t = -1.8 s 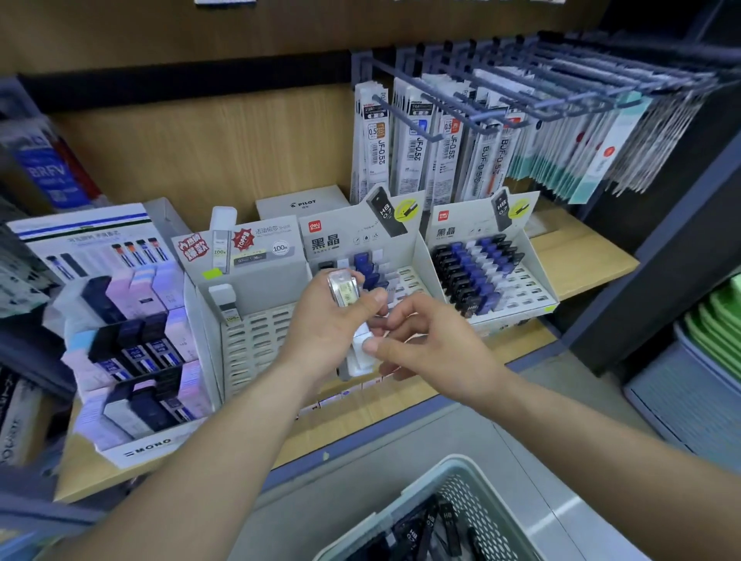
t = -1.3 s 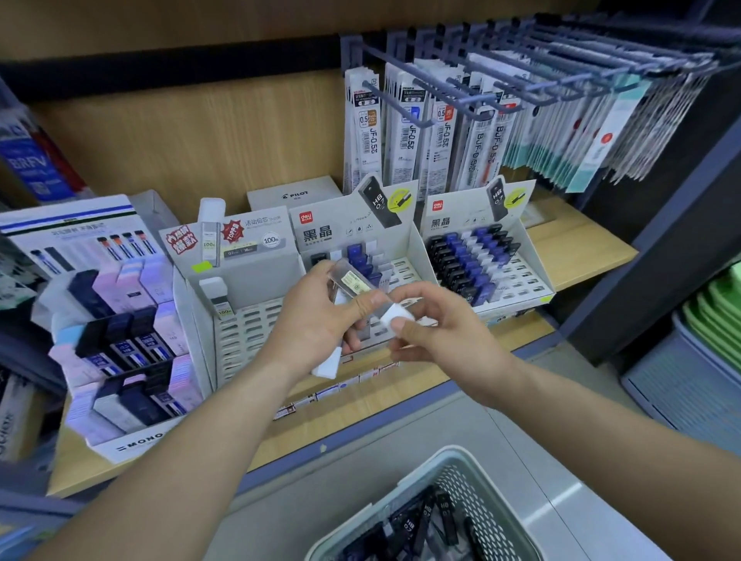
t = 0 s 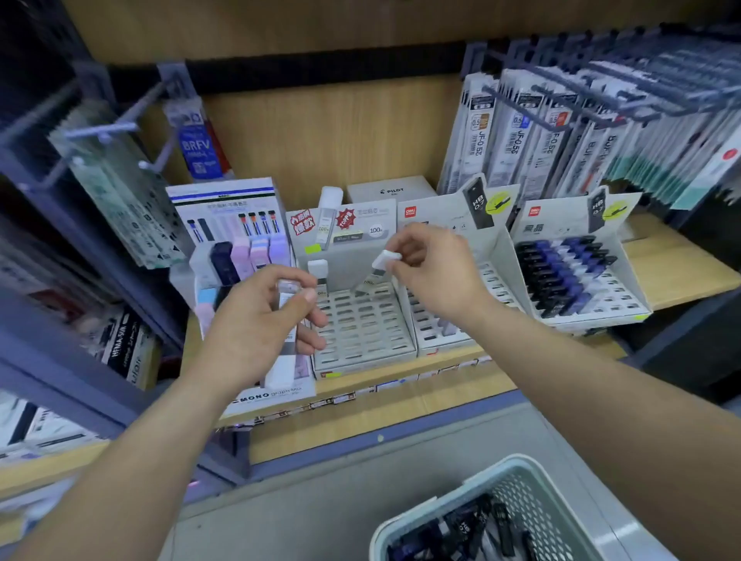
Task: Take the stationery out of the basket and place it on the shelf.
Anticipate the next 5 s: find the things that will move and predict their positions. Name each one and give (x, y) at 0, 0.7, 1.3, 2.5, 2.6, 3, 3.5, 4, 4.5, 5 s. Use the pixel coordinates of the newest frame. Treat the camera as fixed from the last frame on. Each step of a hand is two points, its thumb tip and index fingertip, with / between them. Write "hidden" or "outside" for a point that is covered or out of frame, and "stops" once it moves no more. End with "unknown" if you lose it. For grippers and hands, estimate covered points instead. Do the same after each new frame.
white-capped pencil lead case: (377, 271) (340, 272) hidden (339, 273) stops
white-capped pencil lead case: (284, 347) (268, 330) (376, 301) (493, 287) (497, 282) (499, 298) (427, 281) (365, 267) (359, 270) (360, 271)
translucent grey pencil lead case: hidden hidden hidden (449, 298) (442, 288) (444, 277) (371, 294) (297, 312) (289, 296) (395, 285)
left hand: (311, 291)/(318, 286) (286, 284)/(291, 282) (384, 242)/(384, 244) (453, 299)/(445, 283) (451, 299)/(443, 277) (438, 281)/(439, 279) (351, 279)/(369, 274) (303, 314)/(299, 297) (295, 300)/(302, 287) (398, 300)/(395, 282)
right hand: (389, 261)/(388, 257) (345, 259)/(332, 254) (386, 324)/(387, 348) (511, 301)/(496, 300) (518, 298)/(510, 287) (518, 294)/(516, 276) (438, 258)/(430, 240) (368, 257)/(367, 258) (361, 259)/(356, 253) (398, 268)/(391, 260)

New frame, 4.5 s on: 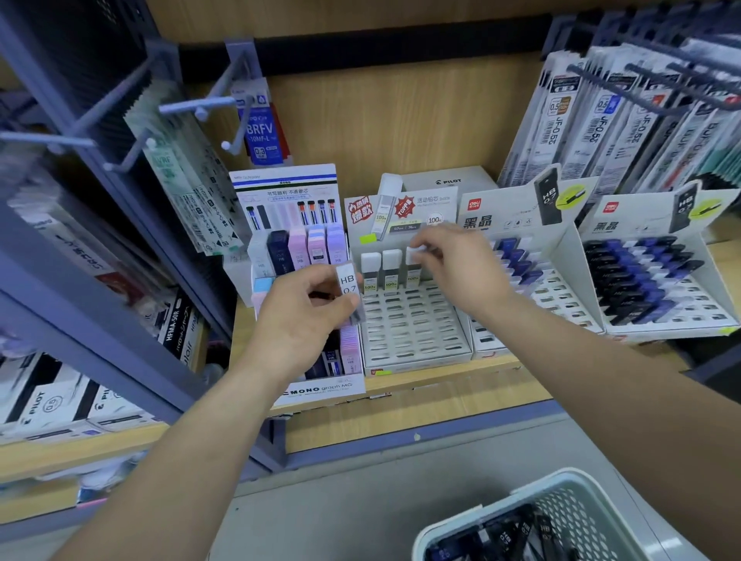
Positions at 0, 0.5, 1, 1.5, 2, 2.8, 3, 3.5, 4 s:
translucent grey pencil lead case: (350, 289) (466, 283) (731, 300) (738, 267) (703, 245) (691, 241) (685, 236) hidden hidden
left hand: (356, 294)/(364, 281) (466, 299)/(468, 280) (629, 345)/(616, 312) (643, 344)/(623, 299) (623, 334)/(610, 302) (617, 331)/(610, 302) (616, 331)/(609, 302) (636, 381)/(628, 346) outside/(512, 525)
right hand: (418, 253)/(412, 246) (470, 265)/(463, 255) outside outside (713, 243)/(713, 236) (701, 237)/(691, 228) (699, 244)/(682, 236) outside outside/(666, 541)

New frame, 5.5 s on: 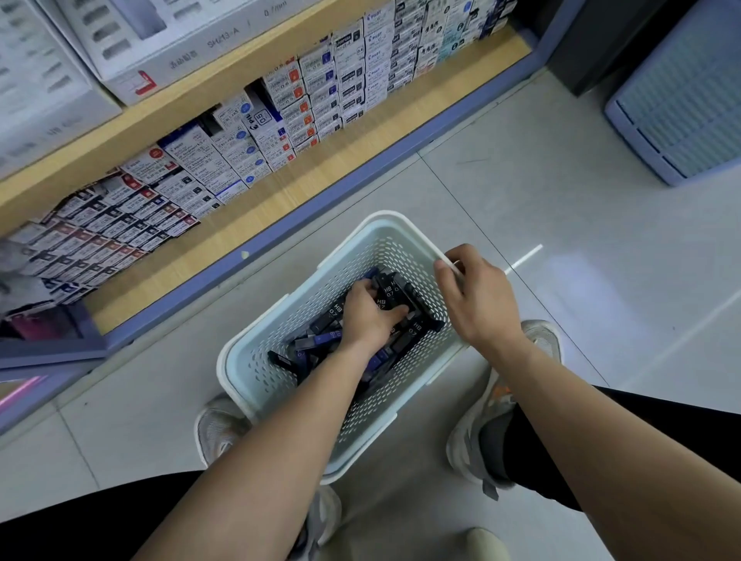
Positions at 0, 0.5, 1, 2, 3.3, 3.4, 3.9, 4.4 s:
pale green plastic basket: (345, 341) (348, 341) (348, 342) (349, 344) (378, 310) stops
black pencil lead case: hidden hidden hidden hidden (400, 273) (380, 223) (293, 251) (213, 244)
translucent grey pencil lead case: hidden hidden hidden hidden (170, 173) (200, 157) (150, 65) outside
translucent grey pencil lead case: hidden hidden hidden hidden (125, 149) (162, 136) (121, 49) outside
black pencil lead case: hidden hidden hidden hidden (96, 243) (136, 228) (89, 130) outside
black pencil lead case: hidden hidden hidden hidden (157, 490) (180, 462) (145, 366) outside
left hand: (406, 307)/(372, 284) (426, 297)/(384, 282) (434, 297)/(384, 284) (415, 288)/(404, 284) (254, 265)/(208, 225) (267, 244)/(225, 220) (224, 156)/(177, 121) outside
right hand: (439, 259)/(444, 269) (440, 259)/(445, 272) (441, 259)/(447, 274) (441, 259)/(447, 278) (328, 311)/(359, 252) (313, 247)/(323, 230) (259, 238)/(272, 194) (223, 207)/(217, 155)

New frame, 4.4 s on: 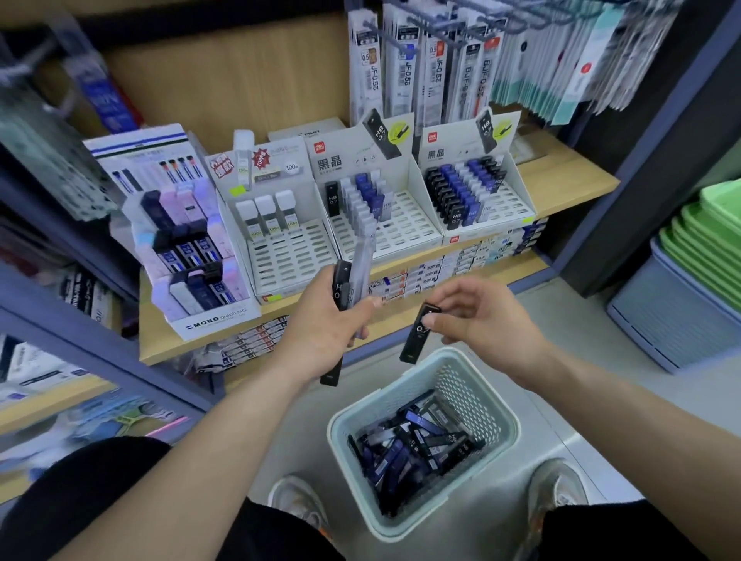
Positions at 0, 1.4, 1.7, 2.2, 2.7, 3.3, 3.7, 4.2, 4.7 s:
black pencil lead case: (419, 333) (513, 168) (511, 177) (500, 183) stops
translucent grey pencil lead case: (365, 266) (435, 182) (440, 189) (434, 193) (434, 195) (441, 203) (448, 197) (436, 213) (419, 213)
translucent grey pencil lead case: (359, 266) (430, 176) (437, 184) (431, 188) (430, 190) (434, 192) (416, 186) (396, 176) (359, 189)
black pencil lead case: (342, 287) (418, 192) (425, 198) (418, 202) (417, 203) (420, 205) (401, 198) (381, 189) (344, 201)
black pencil lead case: (332, 368) (412, 261) (422, 259) (415, 262) (414, 263) (409, 268) (395, 259) (376, 257) (337, 269)
left hand: (378, 294)/(362, 290) (444, 195)/(435, 193) (450, 201)/(442, 199) (448, 204)/(437, 203) (447, 207)/(436, 206) (454, 209)/(441, 205) (433, 207)/(421, 199) (418, 197)/(404, 189) (376, 207)/(367, 201)
right hand: (426, 323)/(429, 308) (522, 157)/(517, 149) (522, 173)/(517, 166) (506, 182)/(497, 176) (497, 175)/(499, 171) (449, 193)/(446, 180) (461, 190)/(455, 176) (438, 206)/(427, 216) (416, 194)/(417, 180)

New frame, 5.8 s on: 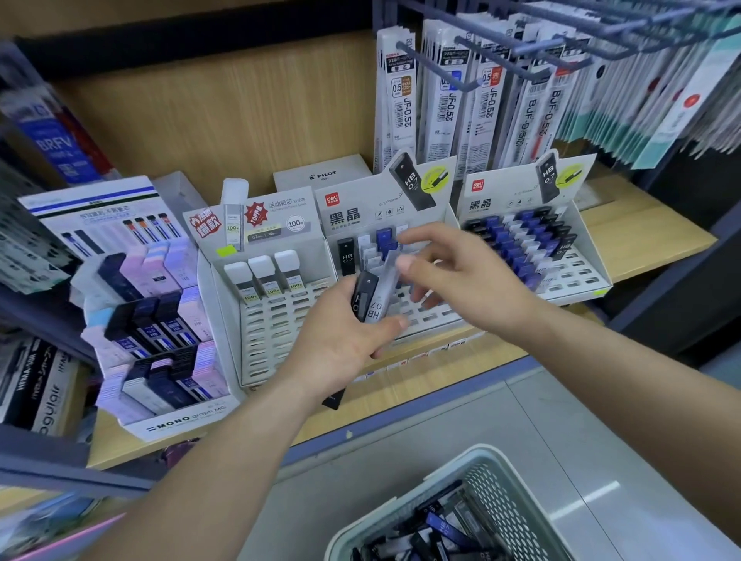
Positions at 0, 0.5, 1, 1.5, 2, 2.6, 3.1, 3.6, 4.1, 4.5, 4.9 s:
translucent grey pencil lead case: (384, 286) (415, 313) (450, 286) (431, 280) (424, 283) (429, 283) stops
black pencil lead case: hidden (361, 294) (369, 303) (368, 308) (366, 311) (424, 333) (487, 324) (622, 258) (583, 255) (574, 255) (570, 255)
black pencil lead case: (364, 296) (350, 281) (359, 289) (358, 292) (353, 289) (413, 309) (464, 317) (490, 312) (499, 313) (494, 309) (493, 310)
black pencil lead case: (336, 393) (333, 377) (339, 381) (339, 386) (345, 382) (374, 407) (404, 416) (441, 399) (453, 387) (444, 384) (448, 382)
left hand: (409, 315)/(391, 299) (395, 293)/(376, 283) (398, 303)/(384, 296) (398, 307)/(383, 300) (400, 295)/(389, 302) (460, 336)/(440, 326) (516, 337)/(487, 327) (492, 312)/(501, 330) (504, 316)/(512, 321) (498, 310)/(502, 311) (492, 325)/(509, 311)
right hand: (400, 260)/(397, 244) (427, 319)/(428, 308) (456, 269)/(463, 254) (443, 268)/(441, 264) (433, 277)/(423, 268) (430, 317)/(436, 316) (495, 318)/(497, 320) (641, 250)/(647, 246) (599, 250)/(591, 244) (589, 247)/(577, 245) (585, 242)/(577, 234)

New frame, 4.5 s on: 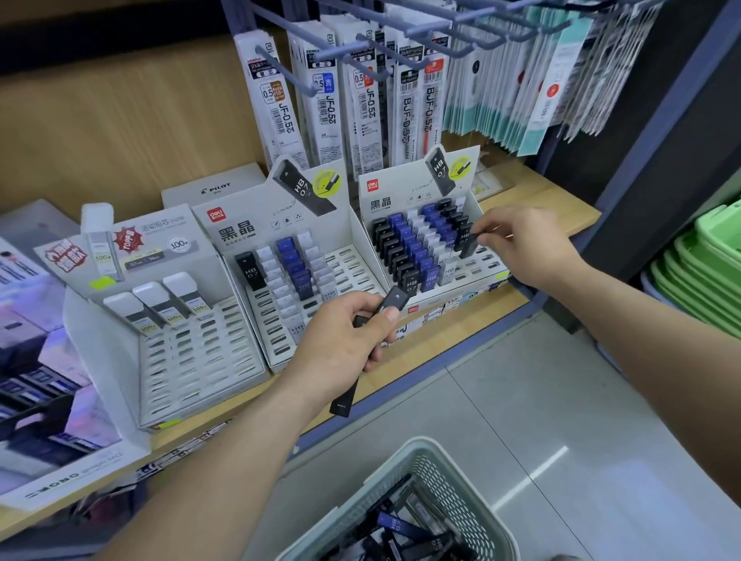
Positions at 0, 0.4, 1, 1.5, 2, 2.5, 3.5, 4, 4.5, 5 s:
black pencil lead case: (390, 308) (388, 309) (389, 299) (493, 241) (489, 245) (395, 255) (238, 280) stops
black pencil lead case: (346, 391) (349, 388) (346, 383) (366, 355) (368, 349) (332, 307) (171, 320) (177, 307) (209, 291) (246, 289)
left hand: (392, 309)/(398, 309) (389, 324)/(401, 308) (393, 313)/(395, 300) (368, 331)/(392, 295) (383, 321)/(391, 297) (331, 308)/(344, 289) (169, 343)/(172, 318) (178, 332)/(171, 317) (211, 313)/(206, 300) (236, 342)/(225, 315)
right hand: (481, 235)/(472, 234) (476, 230)/(470, 223) (409, 279)/(407, 276) (511, 225)/(509, 218) (510, 231)/(500, 225) (419, 216)/(408, 205) (258, 263)/(248, 258) (251, 248)/(236, 244) (217, 272)/(218, 258) (250, 275)/(245, 269)

